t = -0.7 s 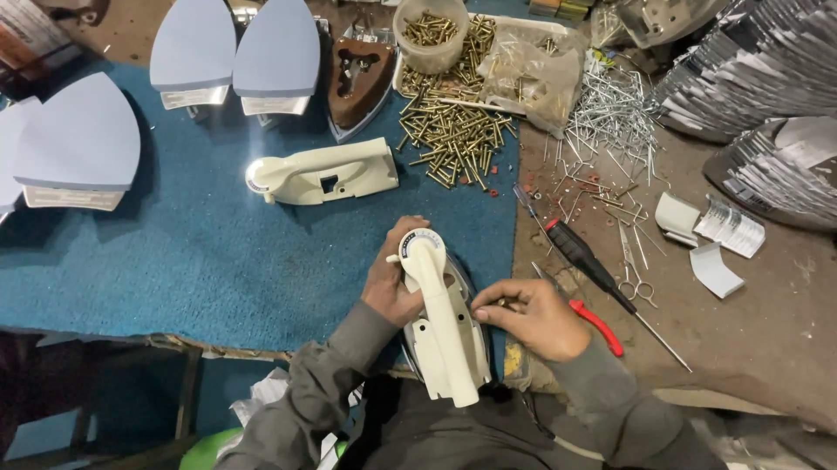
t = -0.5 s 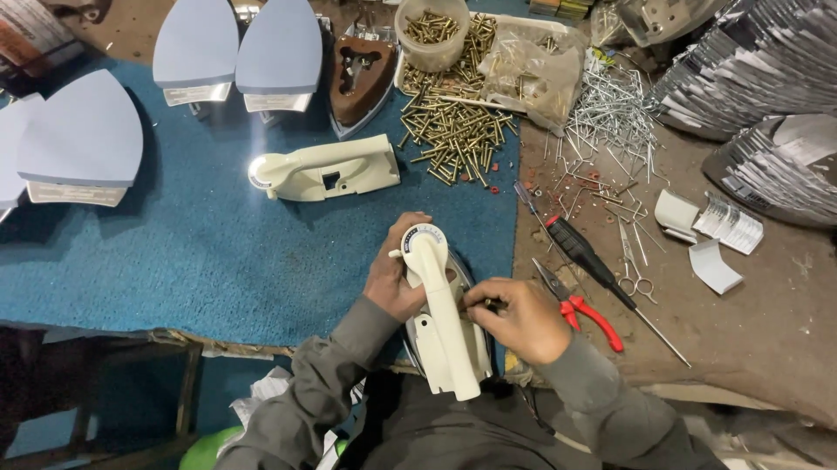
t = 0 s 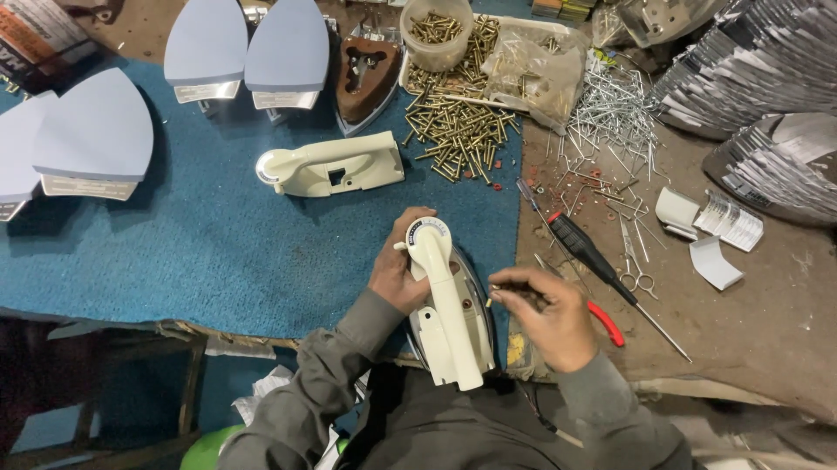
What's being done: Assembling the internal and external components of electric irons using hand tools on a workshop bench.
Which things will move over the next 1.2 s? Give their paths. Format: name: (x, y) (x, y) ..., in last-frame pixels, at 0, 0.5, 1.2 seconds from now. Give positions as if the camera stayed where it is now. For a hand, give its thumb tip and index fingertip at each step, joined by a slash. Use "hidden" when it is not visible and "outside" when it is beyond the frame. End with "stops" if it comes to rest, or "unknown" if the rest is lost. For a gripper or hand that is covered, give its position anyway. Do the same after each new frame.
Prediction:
brass screw: (490, 298) (481, 303) (467, 311)
right hand: (498, 294)/(492, 280) (470, 307)/(465, 306) (593, 283)/(621, 252)

